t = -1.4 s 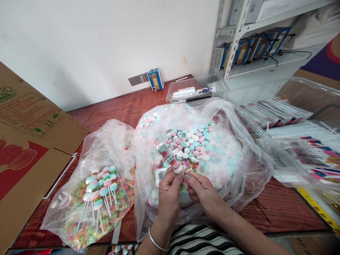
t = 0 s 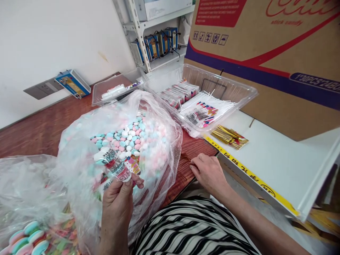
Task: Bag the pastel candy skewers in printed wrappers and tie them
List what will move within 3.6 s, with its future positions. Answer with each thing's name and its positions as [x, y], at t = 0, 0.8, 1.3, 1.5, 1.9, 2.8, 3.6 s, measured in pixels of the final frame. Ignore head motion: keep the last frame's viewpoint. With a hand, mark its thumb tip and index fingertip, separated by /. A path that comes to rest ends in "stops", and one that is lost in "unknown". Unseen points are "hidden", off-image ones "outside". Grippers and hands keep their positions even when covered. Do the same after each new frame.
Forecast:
wrapped pastel candy skewer: [117, 166] [124, 159] [126, 158] [126, 157] [148, 155] [128, 148] [127, 144]
gold twist tie: hidden hidden hidden [186, 158] [139, 167] [132, 161] [127, 161]
left hand: [132, 179]/[134, 181] [127, 174]/[132, 177] [129, 173]/[134, 176] [128, 174]/[132, 182] [135, 170]/[142, 172] [129, 162]/[133, 162] [125, 164]/[132, 161]
right hand: [193, 165]/[194, 167] [193, 164]/[193, 166] [191, 164]/[192, 167] [193, 162]/[191, 164] [144, 172]/[147, 178] [134, 162]/[134, 157] [130, 162]/[129, 164]

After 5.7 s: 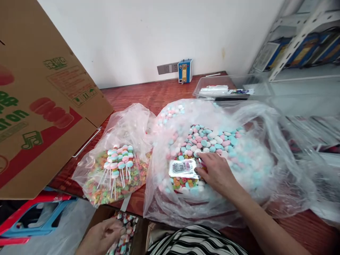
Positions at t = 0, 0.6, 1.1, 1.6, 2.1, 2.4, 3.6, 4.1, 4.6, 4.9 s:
clear printed wrapper: hidden hidden [187, 167] [191, 158] [196, 162] [214, 149] [198, 165] [197, 165] [200, 168] [198, 166]
right hand: [199, 166]/[197, 156] [200, 165]/[198, 160] [203, 164]/[201, 167] [208, 163]/[206, 155] [212, 163]/[207, 162] [225, 154]/[219, 152] [237, 163]/[216, 175] [218, 172]/[209, 167] [210, 172]/[205, 169] [210, 179]/[209, 170]

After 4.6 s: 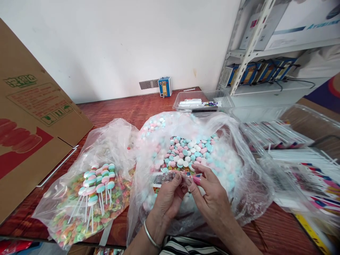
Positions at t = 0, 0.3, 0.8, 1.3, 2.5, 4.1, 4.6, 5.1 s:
clear printed wrapper: [181, 178] [178, 177] [167, 180] [157, 183] [140, 199] [124, 188] [129, 185] [148, 179]
left hand: [180, 173]/[181, 174] [173, 172]/[176, 173] [165, 174]/[168, 176] [157, 178]/[158, 177] [135, 192]/[135, 192] [121, 184]/[119, 184] [133, 183]/[133, 179] [152, 176]/[151, 176]
right hand: [189, 181]/[186, 179] [187, 189]/[186, 180] [185, 195]/[179, 186] [171, 204]/[166, 192] [170, 188]/[164, 181] unknown

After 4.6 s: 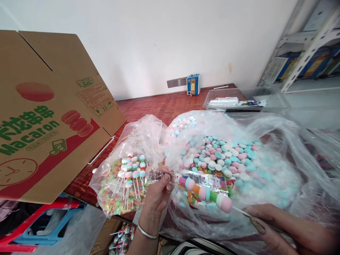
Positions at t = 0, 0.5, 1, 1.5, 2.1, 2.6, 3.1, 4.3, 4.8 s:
clear printed wrapper: [165, 176] [182, 175] [190, 175] [200, 173] [201, 174] [206, 175] [211, 169] [214, 169] [219, 172]
pastel candy skewer: hidden [221, 197] [219, 195] [213, 191] [212, 187] [211, 183] [214, 172] [216, 172] [220, 175]
left hand: [170, 175]/[167, 172] [187, 173]/[184, 172] [195, 171]/[192, 170] [197, 159]/[199, 162] [198, 160]/[206, 164] [210, 163]/[211, 164] [226, 174]/[229, 178] [231, 188]/[232, 182] [232, 192]/[228, 188]

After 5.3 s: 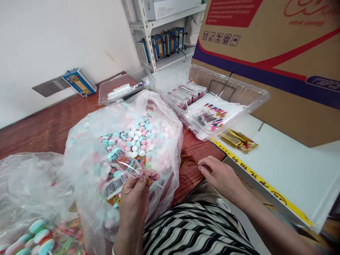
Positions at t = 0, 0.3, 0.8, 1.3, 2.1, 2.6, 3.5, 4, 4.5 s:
clear printed wrapper: [126, 163] [135, 161] [139, 163] [143, 160] [146, 159] [148, 159] [164, 161] [160, 157] [160, 155]
pastel candy skewer: [129, 165] [138, 164] [141, 166] [145, 162] [147, 161] [149, 161] [164, 161] [159, 158] [159, 156]
gold twist tie: hidden hidden hidden hidden hidden [194, 165] [160, 169] [154, 169] [153, 169]
left hand: [144, 175]/[145, 173] [152, 176]/[153, 174] [154, 179]/[154, 177] [155, 175]/[156, 173] [158, 176]/[158, 173] [159, 175]/[159, 173] [152, 173]/[160, 171] [150, 172]/[152, 162] [150, 171]/[151, 160]
right hand: [201, 167]/[199, 169] [197, 176]/[199, 180] [195, 168]/[196, 173] [201, 165]/[197, 165] [209, 158]/[200, 153] [196, 171]/[200, 174] [165, 166]/[168, 173] [158, 173]/[161, 181] [156, 172]/[158, 179]

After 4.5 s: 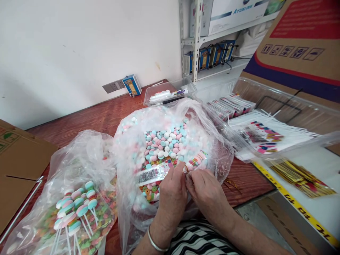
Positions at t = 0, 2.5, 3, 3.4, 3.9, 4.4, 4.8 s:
clear printed wrapper: [195, 161] [182, 176] [147, 204] hidden hidden hidden hidden
pastel candy skewer: [194, 163] [182, 179] [147, 204] hidden hidden hidden hidden
clear printed wrapper: hidden hidden [148, 178] [154, 175] [152, 171] [152, 171] [155, 170]
left hand: [183, 174]/[186, 164] [153, 185]/[191, 184] [146, 219]/[148, 209] unknown
right hand: [188, 177]/[189, 185] [187, 173]/[190, 180] [157, 190]/[157, 195] [166, 168]/[163, 162] [164, 161]/[161, 164] [164, 165]/[163, 158] [169, 169]/[172, 176]

